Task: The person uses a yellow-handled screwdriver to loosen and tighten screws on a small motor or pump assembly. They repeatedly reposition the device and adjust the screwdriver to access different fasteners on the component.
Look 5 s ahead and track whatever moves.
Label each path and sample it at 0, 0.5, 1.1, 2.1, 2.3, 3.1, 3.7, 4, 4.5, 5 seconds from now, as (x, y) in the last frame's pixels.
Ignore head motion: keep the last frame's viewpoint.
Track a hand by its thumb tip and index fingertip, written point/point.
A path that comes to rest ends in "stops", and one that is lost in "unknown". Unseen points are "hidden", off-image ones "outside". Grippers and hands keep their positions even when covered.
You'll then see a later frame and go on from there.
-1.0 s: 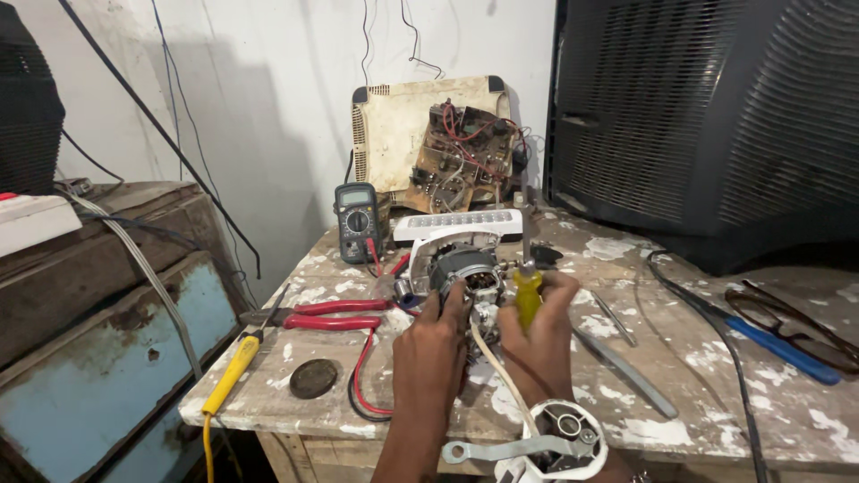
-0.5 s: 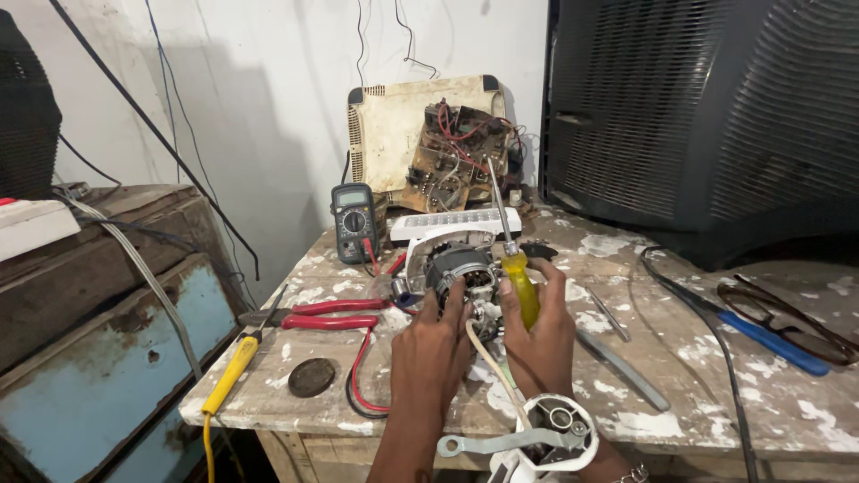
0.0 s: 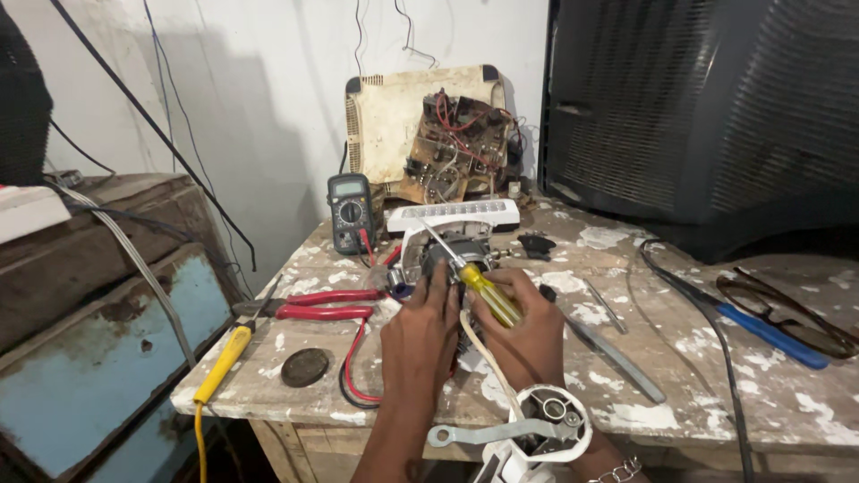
yellow-handled screwdriver: (472, 275) (484, 269) (518, 267) (519, 309) (521, 314) (528, 323) (532, 325) (530, 326) (529, 329) (511, 334)
left hand: (455, 292)/(436, 260) (452, 282)/(433, 251) (447, 282)/(437, 251) (448, 284)/(438, 253) (444, 283)/(438, 252) (437, 286)/(437, 251) (436, 291)/(438, 251) (447, 300)/(441, 257) (442, 305)/(447, 272) (448, 313)/(440, 271)
right hand: (475, 294)/(488, 275) (484, 287)/(496, 273) (508, 285)/(522, 258) (553, 307)/(564, 320) (559, 312)/(568, 328) (577, 322)/(587, 337) (577, 330)/(587, 339) (568, 327)/(581, 340) (587, 354)/(563, 335) (530, 377)/(529, 343)

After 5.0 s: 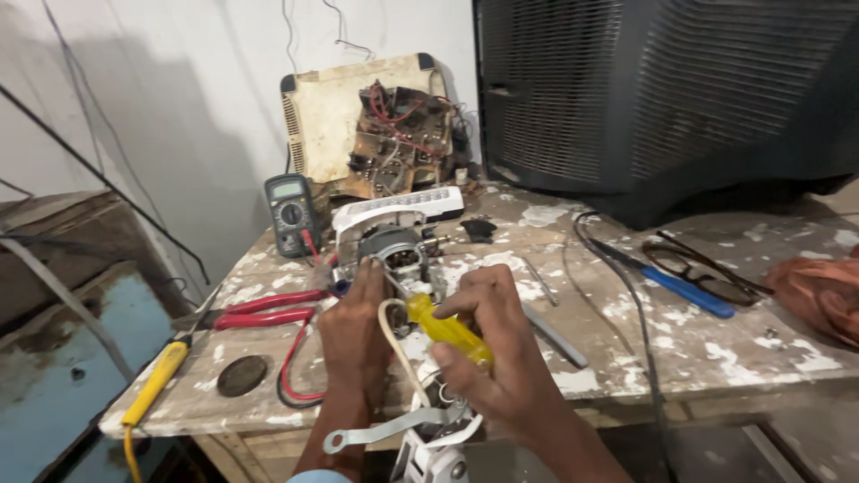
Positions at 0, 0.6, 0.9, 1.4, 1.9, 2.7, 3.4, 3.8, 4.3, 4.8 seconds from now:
yellow-handled screwdriver: (424, 313) (398, 314) (393, 326) (399, 327) (409, 327) (383, 336) (358, 323) (371, 326) stops
left hand: (387, 302)/(376, 261) (384, 309)/(372, 275) (375, 308)/(371, 267) (380, 300)/(371, 263) (364, 292)/(364, 264) (372, 341)/(357, 297) (379, 328)/(363, 298) (364, 320)/(359, 286) (358, 298)/(361, 270) (362, 299)/(362, 269)
right hand: (439, 352)/(446, 319) (391, 355)/(386, 305) (380, 365)/(394, 315) (418, 376)/(411, 354) (429, 402)/(432, 342) (400, 402)/(394, 354) (372, 388)/(373, 339) (378, 383)/(401, 339) (374, 392)/(406, 369) (388, 394)/(409, 368)

